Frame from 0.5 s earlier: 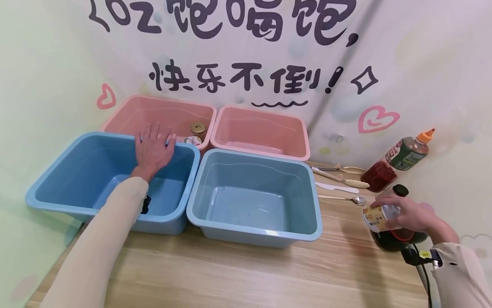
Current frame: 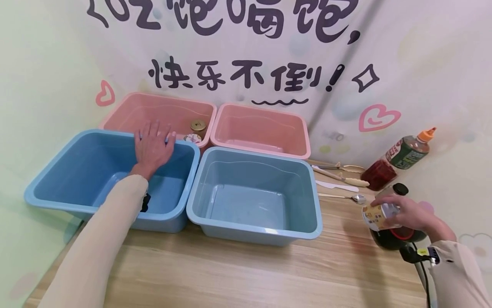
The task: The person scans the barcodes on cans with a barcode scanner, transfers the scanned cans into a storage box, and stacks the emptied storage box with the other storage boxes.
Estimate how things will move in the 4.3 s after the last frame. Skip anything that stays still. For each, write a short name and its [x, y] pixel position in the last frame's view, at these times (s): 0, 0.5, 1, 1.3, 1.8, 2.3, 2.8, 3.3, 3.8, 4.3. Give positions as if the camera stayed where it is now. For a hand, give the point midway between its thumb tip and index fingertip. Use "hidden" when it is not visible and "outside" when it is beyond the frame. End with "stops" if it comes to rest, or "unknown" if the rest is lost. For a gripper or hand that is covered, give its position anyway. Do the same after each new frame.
small can with yellow and white label: [381, 215] [380, 215] [376, 214] [374, 213] [368, 197] [346, 165] [304, 139] [284, 141] [278, 147] hidden
right hand: [374, 216] [375, 213] [371, 211] [369, 209] [363, 192] [339, 162] [299, 137] [278, 139] [273, 150] [269, 151]

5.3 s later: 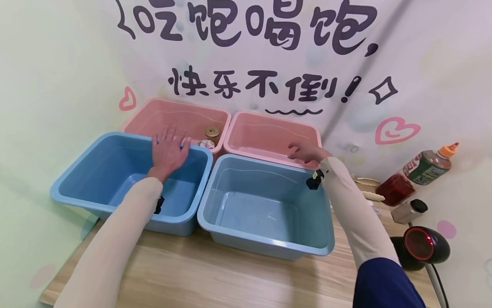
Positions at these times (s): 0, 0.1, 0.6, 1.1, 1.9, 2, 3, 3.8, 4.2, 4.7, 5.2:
light gray-blue plastic storage box: [266, 207] [266, 207] [266, 207] [266, 207] [266, 207] [266, 207] [266, 207] [282, 212] stops
right hand: [287, 152] [288, 150] [309, 152] [328, 178] [323, 201] [322, 201] [325, 202] [339, 206] [340, 206] stops

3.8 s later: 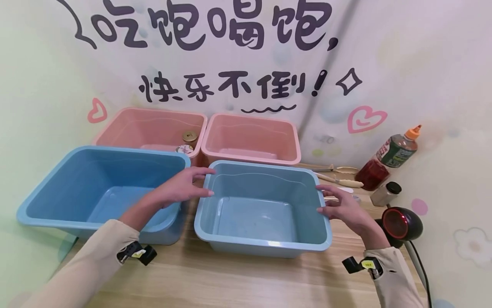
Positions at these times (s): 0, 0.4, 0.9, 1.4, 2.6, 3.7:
light gray-blue plastic storage box: [263, 209] [264, 209] [264, 209] [264, 209] [260, 184] [219, 154]
left hand: [215, 182] [215, 186] [212, 188] [211, 186] [196, 153] [148, 118]
right hand: [315, 198] [317, 198] [317, 198] [319, 196] [339, 172] [315, 137]

